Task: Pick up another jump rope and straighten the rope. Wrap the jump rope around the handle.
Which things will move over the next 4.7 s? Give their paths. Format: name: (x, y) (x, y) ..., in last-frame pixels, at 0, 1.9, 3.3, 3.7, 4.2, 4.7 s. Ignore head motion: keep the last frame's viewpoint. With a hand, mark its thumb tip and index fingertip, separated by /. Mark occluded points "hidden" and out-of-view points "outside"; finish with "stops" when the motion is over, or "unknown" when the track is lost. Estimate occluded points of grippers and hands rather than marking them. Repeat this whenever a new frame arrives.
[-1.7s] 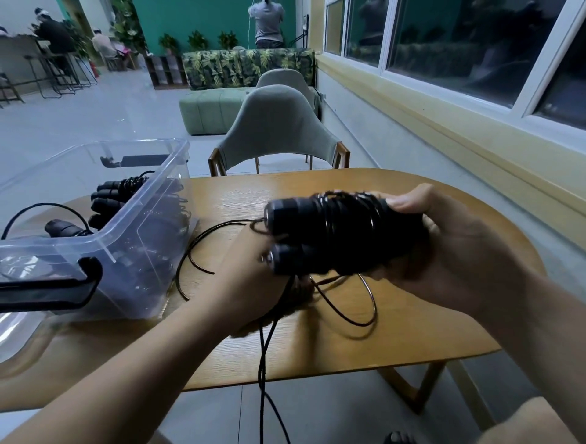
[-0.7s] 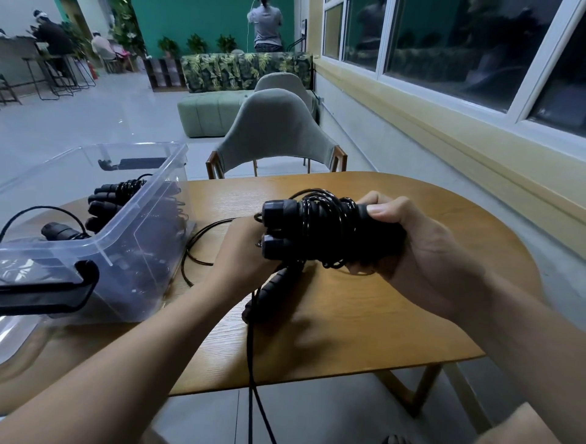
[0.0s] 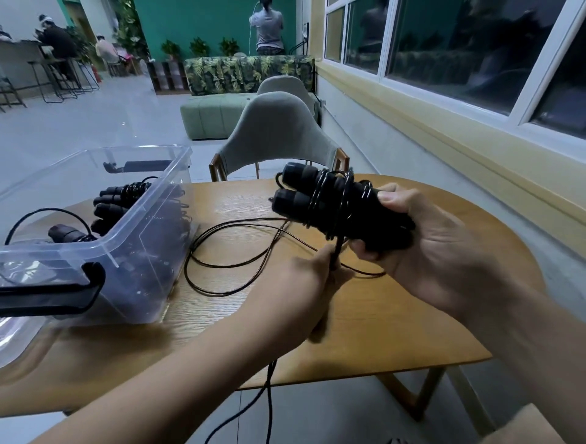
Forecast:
black jump rope: (341, 209) (339, 218) (343, 278) (335, 239) (336, 205) (300, 217)
left hand: (354, 266)/(334, 277) (319, 254)/(327, 279) (308, 240)/(310, 241) (307, 237)/(321, 241) (320, 251)/(320, 235) (285, 191)/(294, 200)
right hand: (380, 199)/(373, 207) (393, 202)/(373, 205) (379, 243)/(369, 250) (380, 216)/(363, 214) (383, 197)/(373, 191) (332, 222)/(327, 216)

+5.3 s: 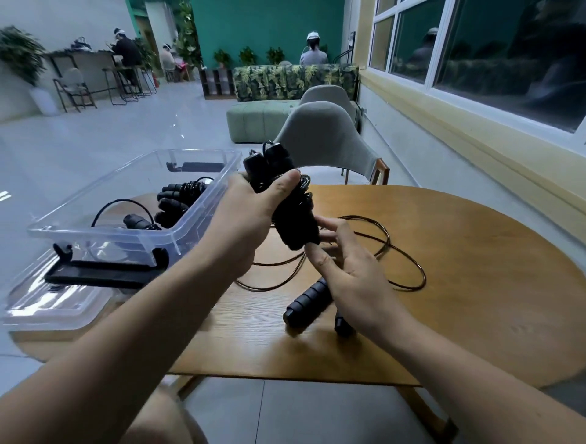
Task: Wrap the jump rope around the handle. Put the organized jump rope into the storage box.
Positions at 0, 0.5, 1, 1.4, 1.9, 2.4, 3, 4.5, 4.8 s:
black jump rope: (286, 197) (187, 139) (175, 201) (178, 212) (176, 213) (165, 212) stops
left hand: (301, 170)/(281, 176) (213, 125)/(201, 112) (179, 210)/(185, 185) (177, 232)/(195, 206) (182, 234)/(195, 210) (168, 173)/(176, 170) (113, 232)/(120, 231) (123, 266)/(114, 257) (137, 231)/(116, 237)
right hand: (310, 243)/(312, 216) (279, 256)/(275, 240) (267, 262)/(262, 246) (267, 266)/(262, 249) (268, 266)/(261, 254) (273, 262)/(266, 254) (272, 264)/(264, 256) (273, 269)/(266, 260) (276, 268)/(268, 258)

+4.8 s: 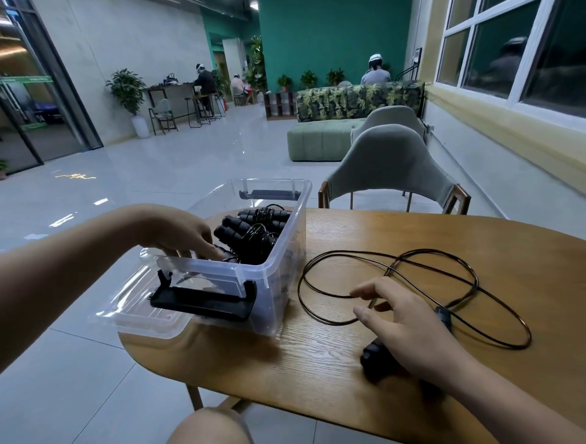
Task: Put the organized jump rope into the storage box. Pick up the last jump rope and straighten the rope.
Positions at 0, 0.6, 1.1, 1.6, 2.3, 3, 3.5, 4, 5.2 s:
black jump rope: (440, 320) (440, 320) (422, 346) (445, 318) (468, 317) (467, 301) (525, 315) (529, 298) outside
left hand: (228, 258)/(208, 260) (312, 221)/(299, 213) (423, 328)/(397, 308) (444, 306)/(421, 309) (454, 306)/(434, 299) (451, 297)/(441, 283) (450, 255)/(446, 285) (451, 261)/(454, 283) (498, 326)/(477, 339)
right hand: (358, 308)/(350, 297) (386, 298)/(381, 290) (430, 333)/(456, 347) (454, 308)/(455, 314) (483, 304)/(471, 295) (438, 327)/(454, 294) (521, 340)/(482, 324) (527, 314)/(464, 287) (546, 285)/(559, 241)

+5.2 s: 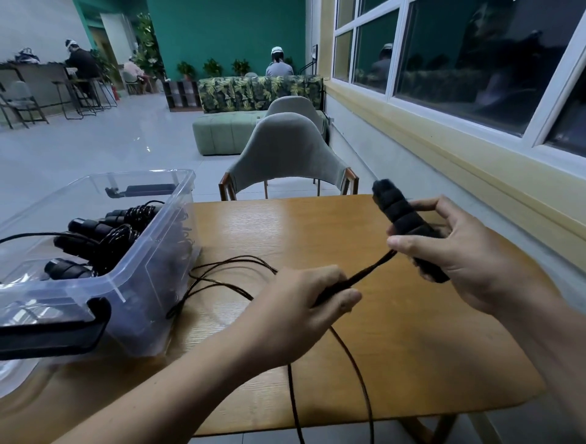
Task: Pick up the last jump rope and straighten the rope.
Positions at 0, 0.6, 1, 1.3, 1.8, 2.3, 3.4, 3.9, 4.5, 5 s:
black jump rope: (409, 229) (346, 344) (372, 304) (383, 250) (389, 268) (353, 346) (377, 240) (345, 306) (353, 288) (367, 228)
left hand: (357, 292)/(344, 308) (340, 276)/(331, 279) (325, 266)/(322, 290) (343, 265)/(338, 296) (348, 286)/(339, 298) (336, 286)/(323, 291) (348, 282)/(331, 294) (339, 278)/(335, 285) (317, 285)/(315, 298) (363, 301)/(353, 308)
right hand: (393, 246)/(402, 206) (346, 393)/(319, 327) (384, 365)/(354, 299) (384, 289)/(373, 248) (371, 290)/(387, 258) (364, 384)/(348, 331) (367, 256)/(384, 236) (355, 318)/(353, 303) (379, 280)/(355, 294) (387, 230)/(394, 235)

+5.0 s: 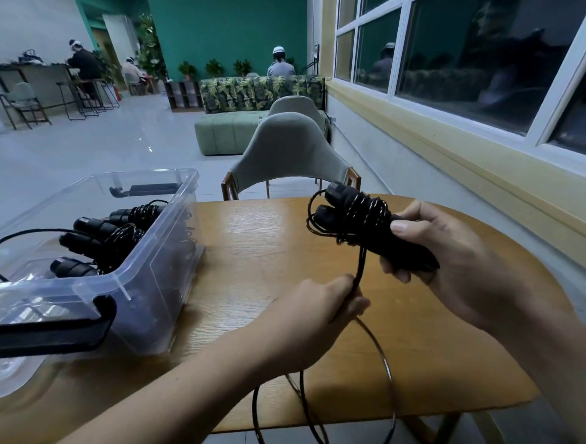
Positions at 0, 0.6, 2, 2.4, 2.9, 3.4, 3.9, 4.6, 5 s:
black jump rope: (371, 227) (349, 308) (361, 236) (351, 271) (343, 337) (353, 267) (349, 251) (326, 311) (323, 323)
left hand: (367, 300)/(357, 307) (346, 299)/(338, 294) (357, 310)/(353, 312) (346, 299)/(340, 301) (341, 293)/(331, 291) (315, 294)/(321, 288) (356, 319)/(356, 320) (335, 288)/(331, 285) (326, 277)/(331, 273)
right hand: (391, 229)/(398, 234) (358, 294)/(362, 296) (393, 240)/(384, 240) (370, 270)/(366, 270) (368, 302)/(360, 309) (401, 248)/(388, 259) (377, 253)/(374, 245) (349, 295)/(342, 290) (355, 299)/(349, 302)

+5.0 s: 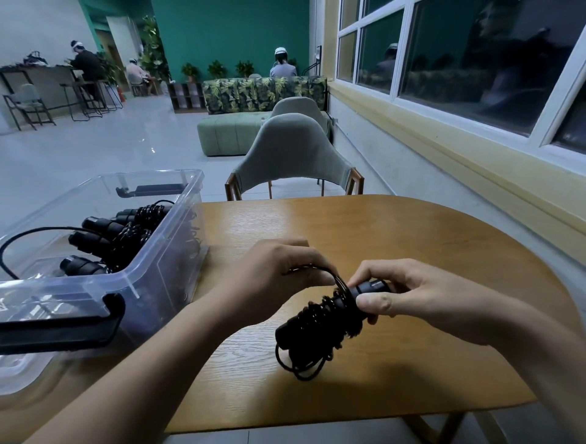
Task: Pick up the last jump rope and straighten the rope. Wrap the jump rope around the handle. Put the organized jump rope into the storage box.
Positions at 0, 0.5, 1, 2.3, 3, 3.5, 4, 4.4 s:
black jump rope: (328, 322) (338, 279) (342, 227) (165, 164) (119, 201) (114, 200) (134, 215) (124, 212)
left hand: (331, 277)/(336, 273) (309, 285)/(320, 266) (350, 272)/(359, 264) (181, 161)/(149, 158) (118, 215)/(131, 177) (112, 195)/(129, 187) (125, 201)/(126, 201) (84, 194)/(86, 183)
right hand: (359, 299)/(354, 302) (397, 267)/(374, 265) (382, 242)/(372, 223) (256, 295)/(250, 246) (235, 314)/(223, 285) (232, 319)/(220, 293) (229, 329)/(218, 307) (225, 331)/(214, 308)

